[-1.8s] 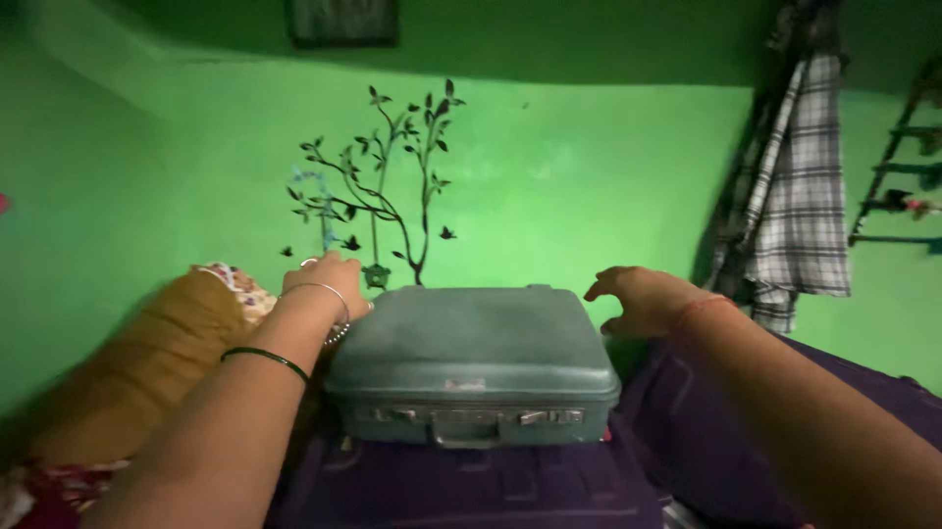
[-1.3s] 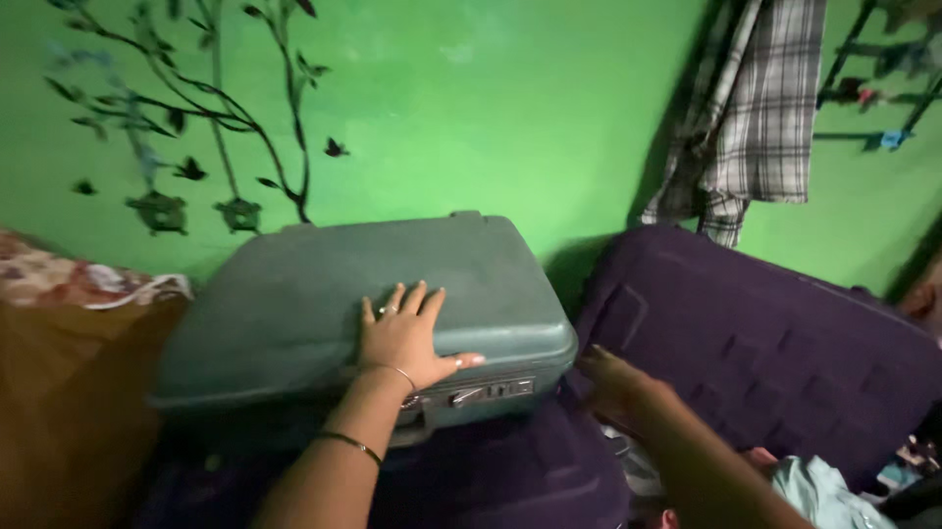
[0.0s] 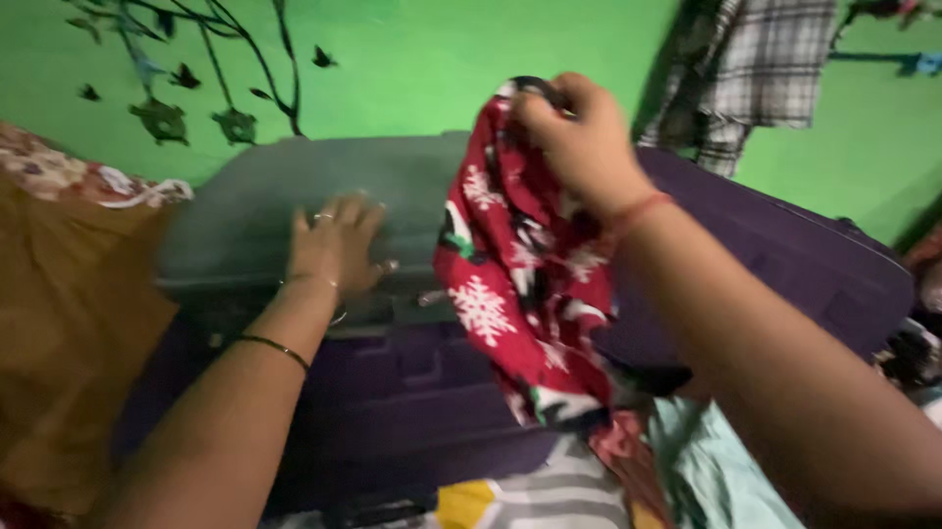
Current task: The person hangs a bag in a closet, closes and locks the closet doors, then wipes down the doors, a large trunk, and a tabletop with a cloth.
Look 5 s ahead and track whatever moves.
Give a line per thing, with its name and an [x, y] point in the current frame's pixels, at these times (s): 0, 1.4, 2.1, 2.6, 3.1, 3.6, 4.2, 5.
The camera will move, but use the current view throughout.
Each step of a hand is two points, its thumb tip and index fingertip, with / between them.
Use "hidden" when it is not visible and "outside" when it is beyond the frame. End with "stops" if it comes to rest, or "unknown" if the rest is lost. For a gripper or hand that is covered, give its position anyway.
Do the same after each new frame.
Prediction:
red snowflake-print cloth: [523, 264] [422, 251] [390, 151] [368, 160] [376, 161] [367, 165] [357, 166] [329, 191]
left hand: [394, 273]/[384, 207] [331, 211]/[306, 191] [306, 136]/[266, 131] [282, 156]/[243, 140] [289, 150]/[247, 135] [284, 158]/[250, 164] [282, 162]/[252, 156] [278, 165]/[252, 156]
right hand: [530, 99]/[535, 103] [359, 283]/[366, 215] [331, 160]/[327, 141] [326, 166]/[312, 135] [339, 166]/[327, 132] [323, 162]/[325, 136] [316, 160]/[325, 136] [283, 184]/[299, 156]

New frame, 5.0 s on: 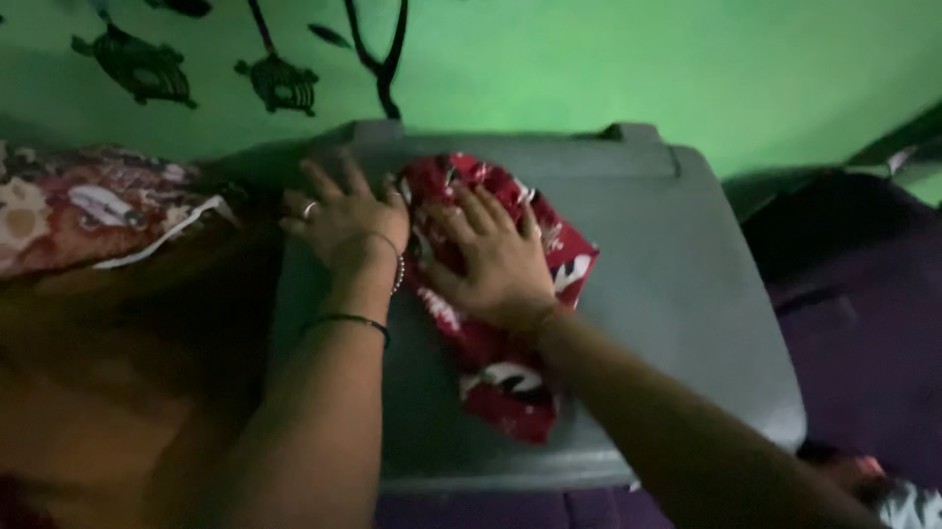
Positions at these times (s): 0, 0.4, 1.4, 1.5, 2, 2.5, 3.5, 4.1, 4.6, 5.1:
red snowflake-print cloth: [497, 287] [496, 292] [513, 283] [513, 286] [549, 340] [529, 336] [533, 327] [542, 333] stops
left hand: [382, 187]/[332, 158] [402, 232]/[355, 197] [391, 222]/[316, 208] [384, 226]/[305, 211] [414, 293]/[345, 241] [409, 301]/[340, 251] [403, 293]/[340, 249] [400, 299]/[337, 258] [402, 292]/[340, 253] [398, 298]/[334, 262]
right hand: [424, 272]/[436, 203] [428, 273]/[441, 204] [440, 286]/[440, 204] [436, 287]/[435, 205] [469, 339]/[464, 254] [466, 351]/[459, 263] [466, 342]/[459, 258] [467, 343]/[462, 258] [465, 344]/[457, 256] [474, 328]/[466, 256]

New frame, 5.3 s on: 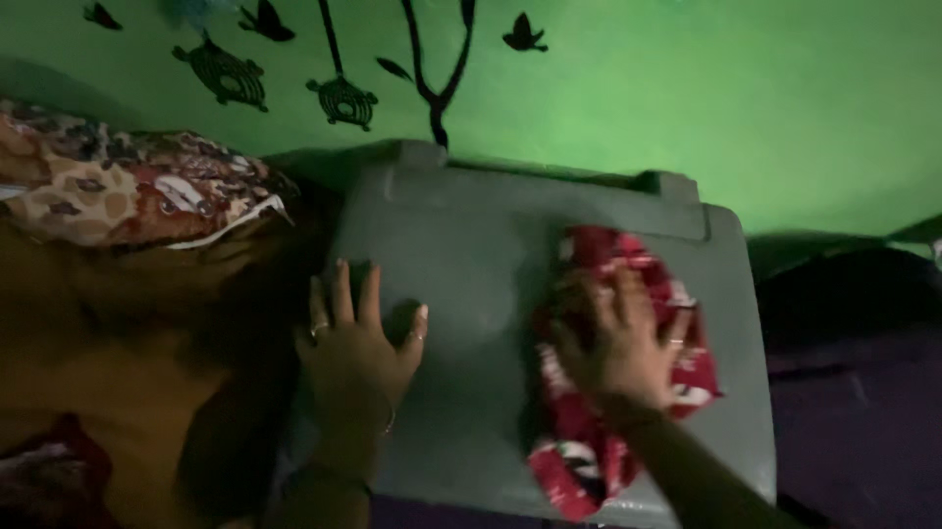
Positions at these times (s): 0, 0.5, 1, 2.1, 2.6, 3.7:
grey-green hard-shell suitcase: [530, 338] [530, 338] [535, 325] [536, 329] [526, 361] [426, 356]
red snowflake-print cloth: [618, 367] [732, 462] [727, 468] hidden hidden hidden
left hand: [418, 311]/[367, 268] [420, 306]/[348, 263] [377, 292]/[309, 320] [360, 285]/[309, 335] [324, 294]/[301, 323] [199, 353]/[145, 375]
right hand: [556, 332]/[588, 271] [749, 375]/[788, 364] [772, 384]/[758, 382] [739, 361]/[731, 372] [746, 358]/[710, 356] [668, 385]/[679, 369]

